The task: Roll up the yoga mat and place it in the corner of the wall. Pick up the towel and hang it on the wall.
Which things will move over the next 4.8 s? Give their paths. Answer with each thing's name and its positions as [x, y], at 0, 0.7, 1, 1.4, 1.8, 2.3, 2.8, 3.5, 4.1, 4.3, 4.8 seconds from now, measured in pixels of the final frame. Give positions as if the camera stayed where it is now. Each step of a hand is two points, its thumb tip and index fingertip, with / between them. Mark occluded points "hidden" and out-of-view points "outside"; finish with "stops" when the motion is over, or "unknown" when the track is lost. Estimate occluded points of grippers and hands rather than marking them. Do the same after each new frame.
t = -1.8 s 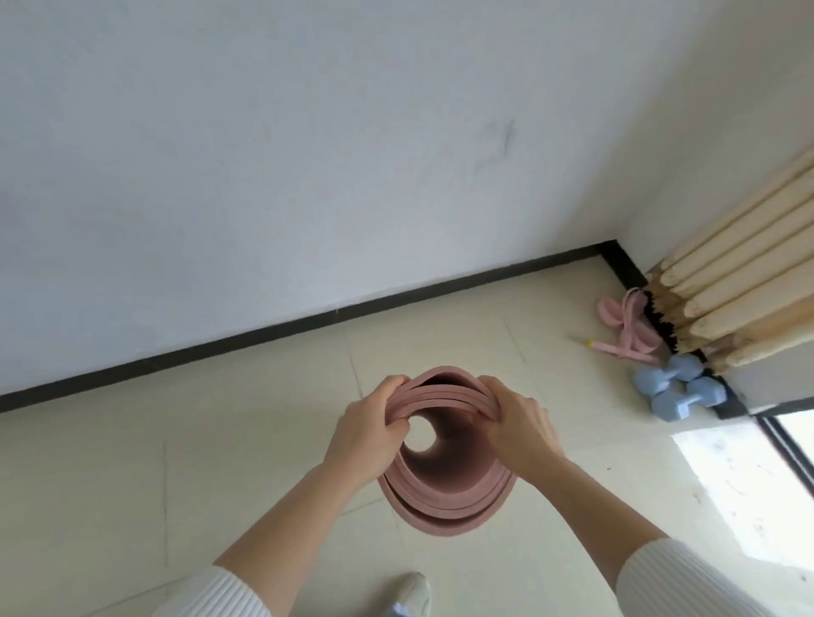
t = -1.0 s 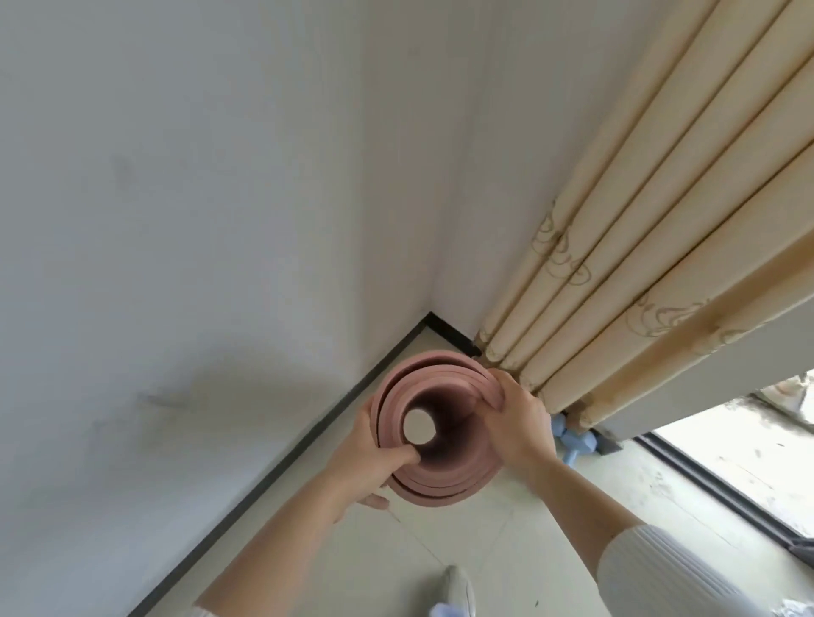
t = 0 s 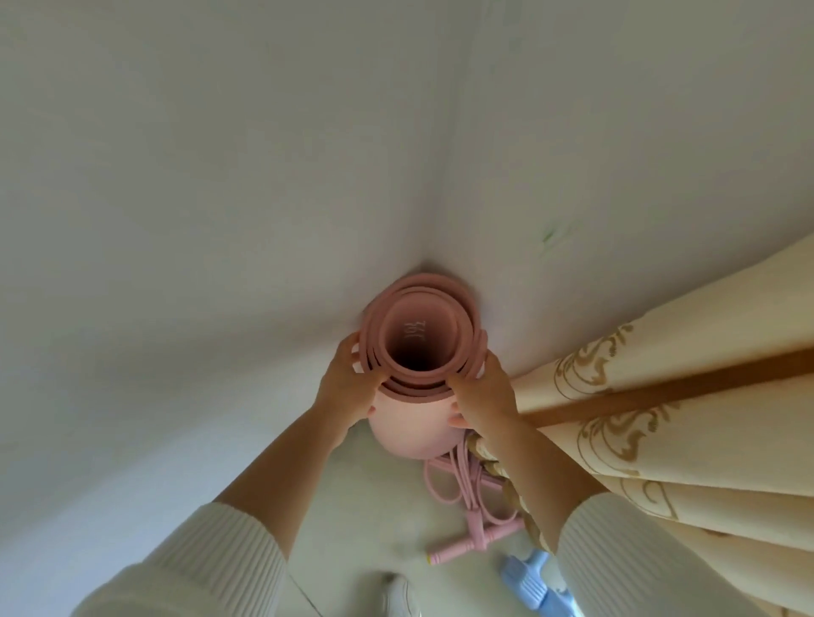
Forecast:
pink rolled yoga mat: [420, 366] [416, 341] [416, 356] [409, 359] [402, 380] [389, 425] [427, 322] stops
left hand: [396, 361]/[365, 331] [380, 363]/[357, 322] [393, 379]/[359, 358] [393, 372]/[359, 352] [370, 421]/[346, 401] [343, 512]/[325, 474] outside unknown
right hand: [445, 371]/[471, 347] [486, 351]/[465, 307] [480, 374]/[461, 335] [463, 328]/[455, 324] [452, 372]/[474, 348] [438, 451]/[452, 408] outside unknown

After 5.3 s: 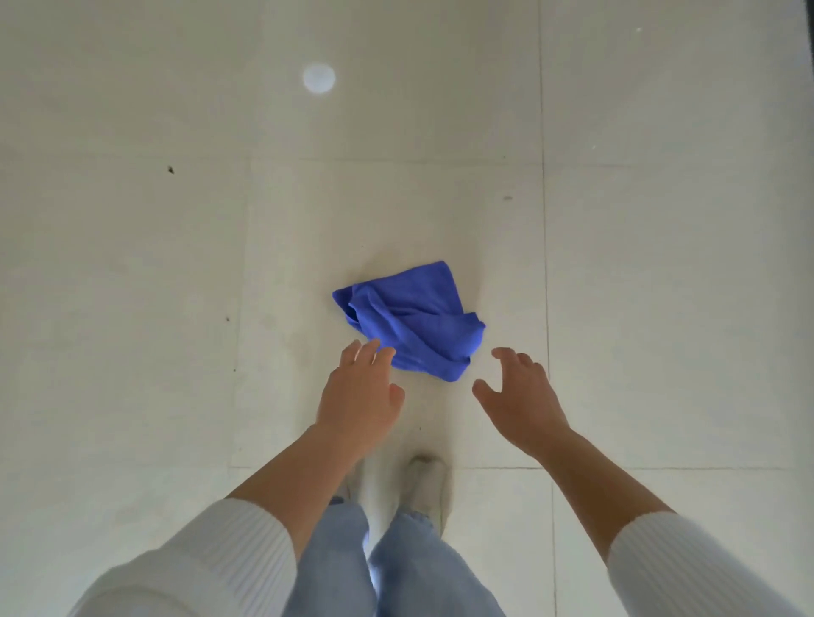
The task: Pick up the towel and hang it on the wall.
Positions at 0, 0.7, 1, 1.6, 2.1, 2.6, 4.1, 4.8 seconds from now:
blue towel: [413, 319] [441, 335] [596, 306] hidden hidden hidden hidden hidden
left hand: [391, 379]/[387, 339] [415, 317]/[424, 315] [560, 219]/[603, 197] unknown
right hand: [480, 377]/[493, 352] [489, 344]/[487, 337] [798, 312]/outside unknown

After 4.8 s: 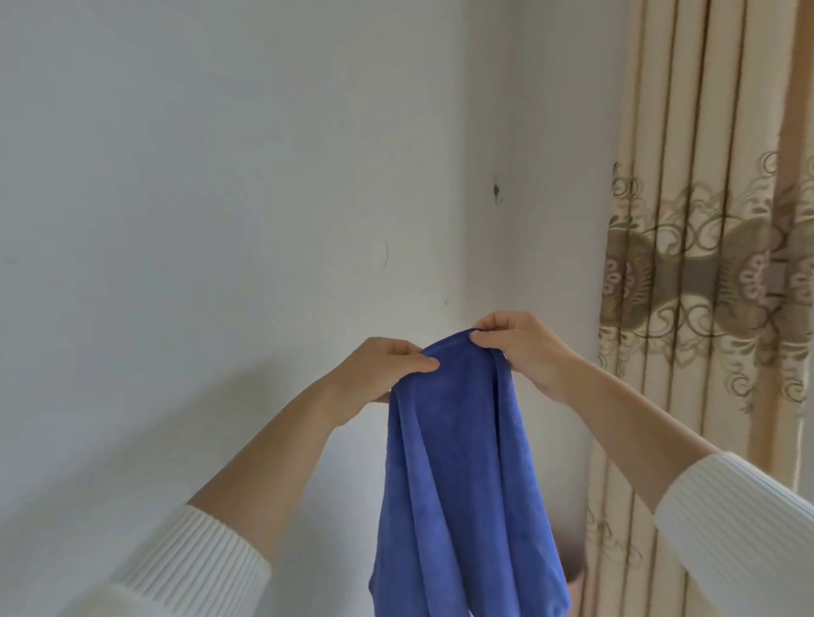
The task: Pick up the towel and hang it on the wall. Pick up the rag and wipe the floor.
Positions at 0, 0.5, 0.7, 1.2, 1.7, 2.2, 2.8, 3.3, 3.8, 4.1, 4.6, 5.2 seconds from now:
blue towel: [466, 490] [471, 374] [474, 357] [463, 308] [430, 312] [445, 334] [445, 334] hidden hidden hidden hidden hidden
left hand: [437, 363]/[434, 373] [465, 263]/[477, 265] [475, 252]/[481, 250] [473, 218]/[484, 215] [495, 217]/[497, 219] [494, 248]/[486, 235] [392, 345]/[369, 317] unknown
right hand: [470, 337]/[467, 339] [514, 258]/[510, 255] [520, 242]/[506, 247] [530, 205]/[518, 196] [512, 220]/[500, 221] [517, 227]/[516, 220] [423, 325]/[409, 311] unknown

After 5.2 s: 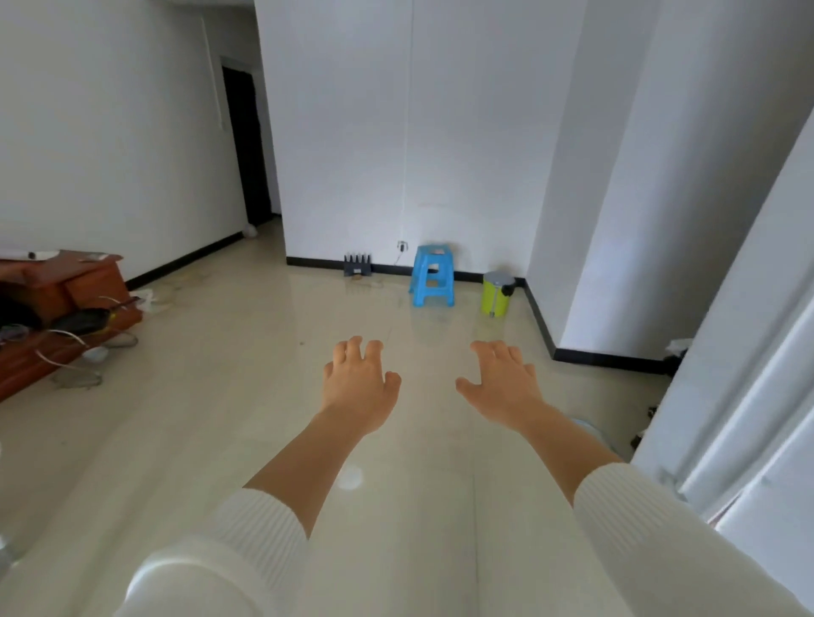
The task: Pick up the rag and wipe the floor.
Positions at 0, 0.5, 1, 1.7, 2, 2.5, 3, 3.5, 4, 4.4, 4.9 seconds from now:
folded grayish-pink rag: [436, 251] [436, 251] [436, 251] [436, 251] [436, 251] [436, 251] [436, 251] [437, 254] [435, 248] [426, 234] [408, 223]
left hand: [388, 368]/[377, 341] [375, 248]/[369, 238] [405, 221]/[401, 214] [413, 201]/[410, 200] [424, 207]/[421, 206] [428, 217]/[425, 221] [427, 240]/[425, 241] [429, 254]/[424, 255] [426, 250]/[423, 249] [418, 235]/[412, 233] [404, 224]/[395, 222]
right hand: [460, 375]/[473, 340] [410, 255]/[421, 242] [427, 223]/[434, 215] [426, 207]/[431, 203] [433, 210]/[437, 206] [439, 221]/[441, 220] [438, 241]/[439, 242] [439, 252]/[445, 252] [437, 246]/[437, 246] [426, 232]/[428, 232] [408, 219]/[409, 217]

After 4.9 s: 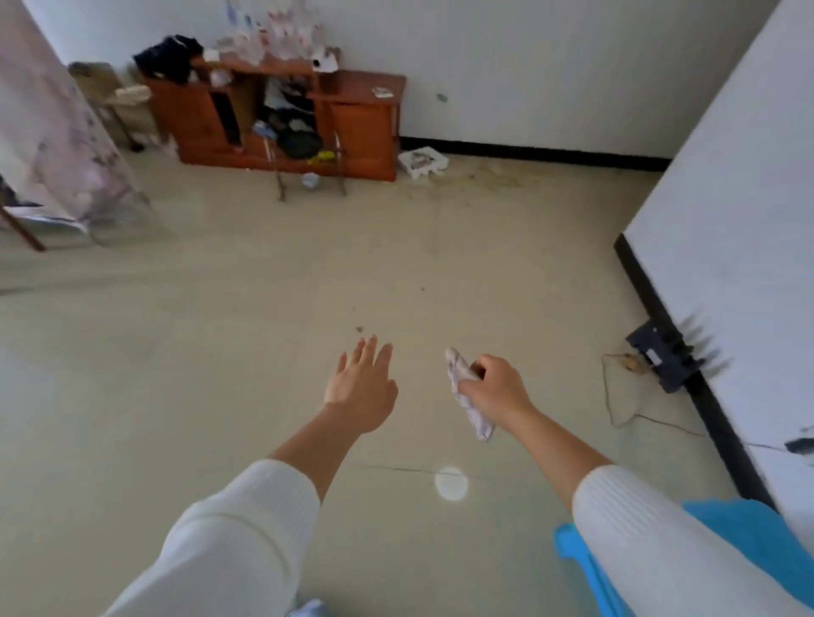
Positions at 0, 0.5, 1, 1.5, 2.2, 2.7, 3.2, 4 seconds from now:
folded grayish-pink rag: [468, 393] outside outside outside outside outside outside outside
left hand: [393, 374]/[386, 335] outside outside outside outside outside outside outside
right hand: [463, 383]/[476, 385] outside outside outside outside outside outside outside

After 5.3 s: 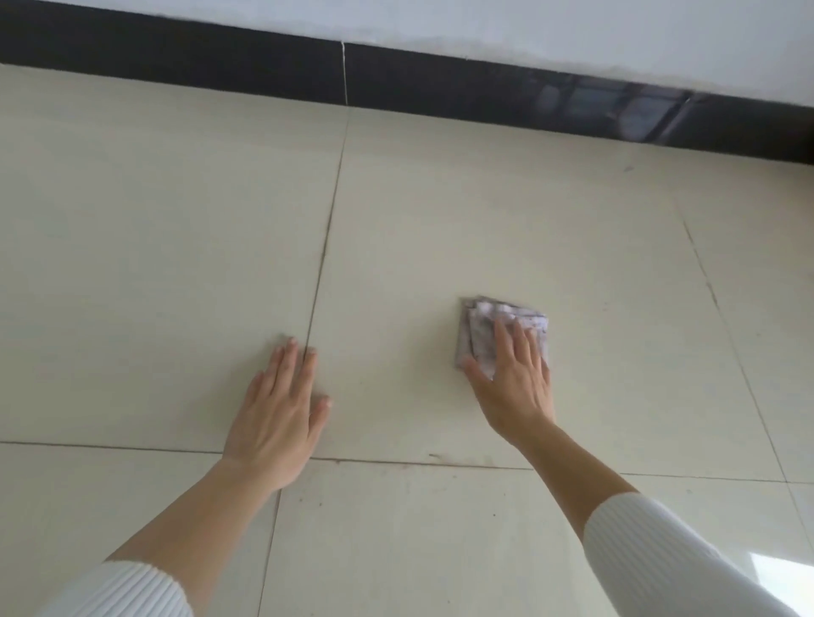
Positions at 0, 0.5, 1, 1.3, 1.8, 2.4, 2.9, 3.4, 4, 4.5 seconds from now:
folded grayish-pink rag: [501, 338] [521, 285] [466, 216] [502, 220] [428, 229] [490, 166] [505, 203] [409, 300] [545, 257] [409, 409]
left hand: [325, 391]/[304, 341] [342, 280]/[308, 250] [339, 276]/[309, 246] [341, 272]/[311, 245] [340, 274]/[311, 247] [340, 273]/[311, 245] [336, 270]/[311, 246] [337, 276]/[307, 243] [341, 346]/[311, 305] [342, 343]/[312, 302]
right hand: [471, 353]/[504, 312] [506, 283]/[522, 258] [466, 217]/[465, 200] [499, 229]/[487, 218] [434, 250]/[415, 230] [481, 167]/[487, 155] [515, 215]/[508, 189] [417, 324]/[397, 291] [553, 281]/[546, 248] [437, 426]/[401, 404]

